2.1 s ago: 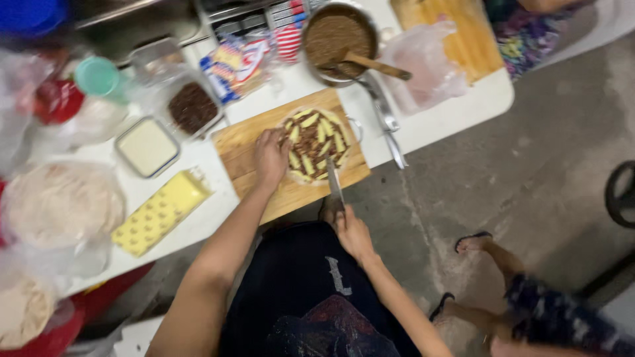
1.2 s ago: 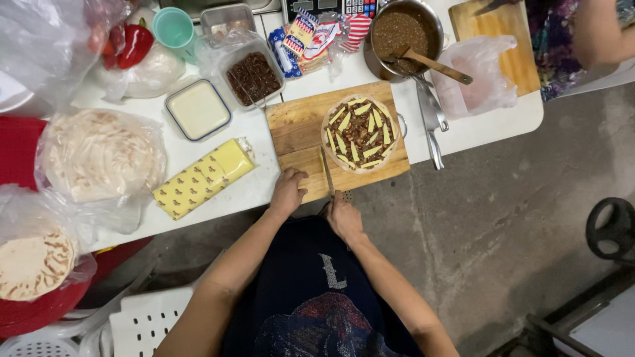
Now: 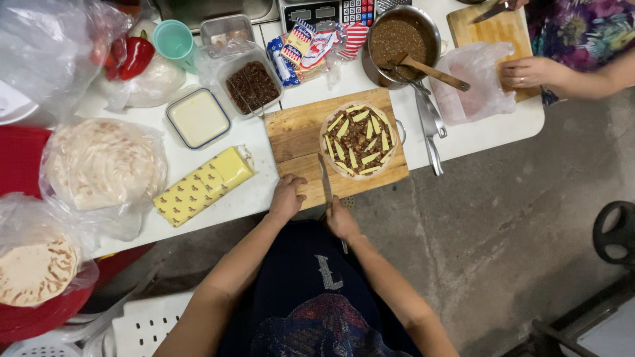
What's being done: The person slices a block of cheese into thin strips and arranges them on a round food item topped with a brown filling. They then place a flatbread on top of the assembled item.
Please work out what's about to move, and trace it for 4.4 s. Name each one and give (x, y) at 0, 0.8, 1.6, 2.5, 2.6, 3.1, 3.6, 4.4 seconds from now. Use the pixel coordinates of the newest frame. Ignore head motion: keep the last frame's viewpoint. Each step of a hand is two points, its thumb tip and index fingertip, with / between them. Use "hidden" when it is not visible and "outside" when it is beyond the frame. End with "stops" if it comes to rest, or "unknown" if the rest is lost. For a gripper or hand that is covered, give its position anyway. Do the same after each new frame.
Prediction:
kitchen knife: (326, 183) (344, 175) (398, 201) (328, 182) (328, 182) (326, 181) (325, 182) (317, 189)
thin cheese strip: (323, 167) (333, 158) (348, 131) hidden hidden hidden hidden hidden
thin cheese strip: hidden hidden hidden hidden hidden hidden (322, 169) (308, 175)
left hand: (304, 197)/(304, 181) (336, 159)/(332, 153) (352, 128)/(353, 122) (309, 191)/(310, 172) (311, 192)/(311, 170) (312, 194)/(313, 171) (311, 194)/(311, 171) (307, 174)/(305, 163)
right hand: (327, 205)/(331, 199) (351, 201)/(355, 196) (392, 223)/(395, 224) (331, 211)/(337, 204) (330, 211)/(336, 204) (329, 212)/(335, 206) (327, 213)/(334, 206) (326, 212)/(328, 201)

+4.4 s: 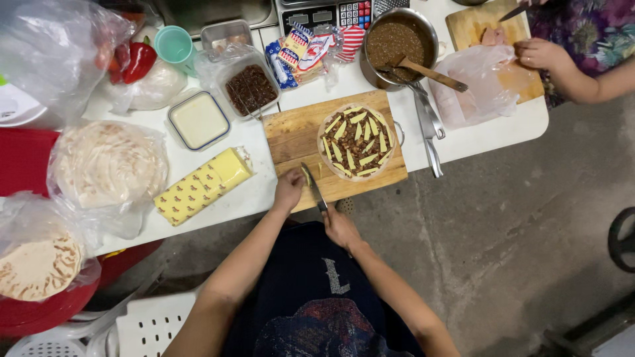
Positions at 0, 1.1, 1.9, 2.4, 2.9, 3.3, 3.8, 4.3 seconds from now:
kitchen knife: (316, 190) (379, 197) (328, 188) (325, 189) (324, 189) (323, 188) (332, 191) (363, 187)
thin cheese strip: (307, 177) (345, 134) stops
thin cheese strip: hidden hidden hidden hidden hidden (314, 173) (323, 169) (343, 148)
left hand: (306, 175)/(304, 165) (340, 134)/(341, 124) (313, 174)/(313, 165) (316, 175)/(316, 164) (317, 177)/(319, 165) (314, 173)/(316, 163) (324, 165)/(325, 159) (342, 140)/(346, 136)
right hand: (325, 213)/(327, 203) (377, 223)/(379, 223) (333, 217)/(338, 215) (329, 220)/(335, 216) (327, 222)/(334, 214) (328, 222)/(333, 213) (340, 220)/(344, 218) (360, 218)/(369, 216)

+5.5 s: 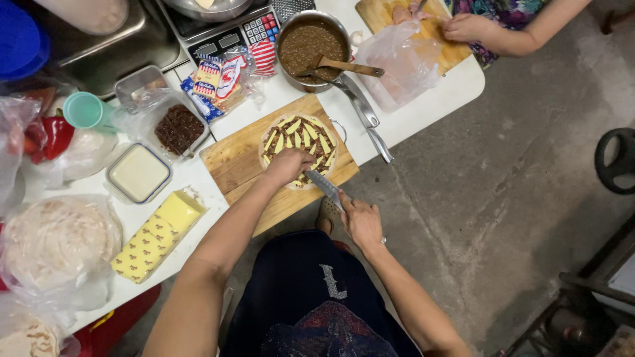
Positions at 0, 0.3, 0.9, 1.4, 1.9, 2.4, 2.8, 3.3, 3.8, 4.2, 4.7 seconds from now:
kitchen knife: (326, 188) (329, 194) (338, 206) (277, 198) (265, 208) (246, 205) (206, 202) (212, 204) (205, 206) stops
left hand: (310, 167)/(314, 161) (310, 153)/(315, 144) (296, 156)/(301, 144) (227, 252)/(217, 244) (188, 240)/(173, 226) (201, 240)/(167, 210) (197, 239)/(165, 211) stops
right hand: (340, 212)/(341, 190) (342, 219)/(345, 200) (348, 230)/(350, 211) (299, 222)/(291, 205) (281, 230)/(282, 215) (257, 229)/(262, 218) (227, 230)/(231, 222) (230, 228)/(234, 222) (227, 232)/(228, 222) stops

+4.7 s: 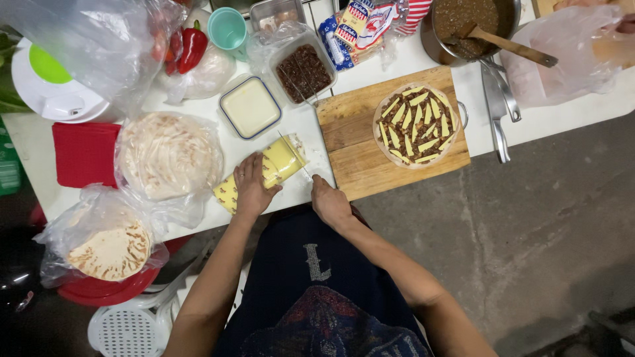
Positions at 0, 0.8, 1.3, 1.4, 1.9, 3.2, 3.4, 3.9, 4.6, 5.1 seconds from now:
kitchen knife: (298, 158) (300, 159) (302, 159) (303, 159) (305, 160) (322, 151) (352, 165) (371, 177) (399, 173) (367, 179)
wide flat cheese slice: hidden hidden hidden hidden (299, 151) (317, 142) (343, 152) (354, 161) (358, 168) (360, 167)
left hand: (281, 189)/(259, 154) (282, 189)/(260, 154) (283, 189)/(261, 154) (283, 189)/(261, 155) (284, 190)/(262, 156) (285, 187)/(261, 152) (301, 177)/(279, 146) (344, 157)/(338, 150) (352, 167)/(343, 153) (338, 193)/(336, 175)
right hand: (315, 190)/(317, 180) (320, 191)/(321, 180) (321, 190)/(322, 179) (321, 191)/(322, 179) (321, 190)/(322, 175) (333, 177)/(339, 172) (360, 189)/(367, 179) (375, 195)/(383, 178) (402, 199)/(414, 185) (380, 206)/(383, 195)

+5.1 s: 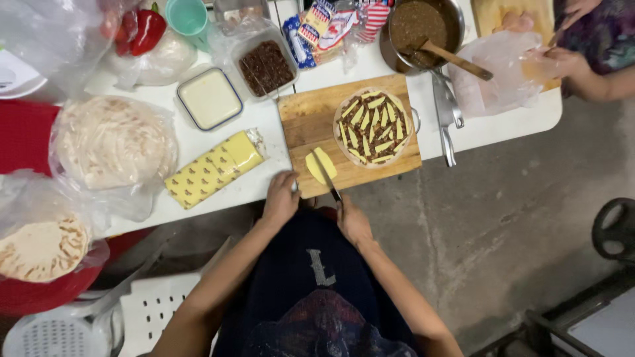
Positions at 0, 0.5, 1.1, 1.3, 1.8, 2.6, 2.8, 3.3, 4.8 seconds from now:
kitchen knife: (327, 178) (356, 196) (348, 199) (334, 184) (320, 179) (319, 181) (322, 183) (368, 174) (322, 177)
thin cheese strip: hidden hidden hidden hidden hidden (308, 165) (307, 167) (357, 147) hidden
left hand: (299, 191)/(297, 173) (327, 186)/(316, 148) (305, 169)/(335, 153) (298, 171)/(300, 148) (306, 188)/(301, 172) (303, 183)/(299, 170) (306, 171)/(304, 167) (355, 152)/(353, 149) (303, 186)/(302, 172)
right hand: (339, 205)/(343, 195) (369, 216)/(370, 208) (364, 220)/(364, 215) (347, 210)/(350, 204) (333, 207)/(336, 197) (327, 205)/(331, 199) (332, 203)/(334, 201) (370, 203)/(373, 203) (334, 206)/(339, 202)

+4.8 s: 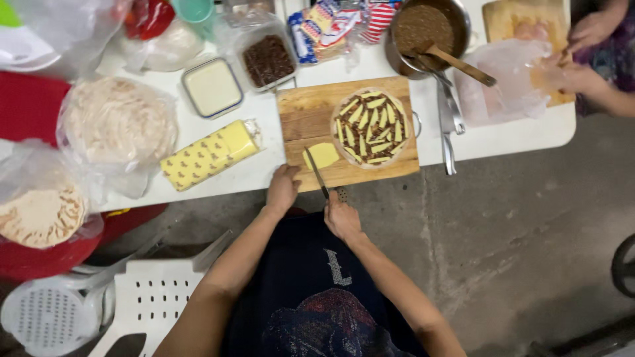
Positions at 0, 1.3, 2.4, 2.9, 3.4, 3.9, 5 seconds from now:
kitchen knife: (317, 175) (320, 177) (392, 199) (318, 172) (316, 173) (316, 172) (363, 168)
thin cheese strip: (307, 161) (308, 159) (364, 144) hidden hidden hidden hidden
thin cheese strip: hidden hidden hidden hidden (308, 160) (308, 160) (349, 133)
left hand: (298, 182)/(299, 168) (310, 162)/(308, 155) (361, 145)/(363, 140) (296, 176)/(294, 167) (299, 184)/(299, 170) (299, 184)/(300, 170) (345, 133)/(349, 131)
right hand: (327, 204)/(333, 201) (329, 204)/(333, 202) (382, 224)/(385, 225) (327, 205)/(333, 196) (325, 204)/(332, 201) (325, 205)/(330, 201) (358, 197)/(365, 198)

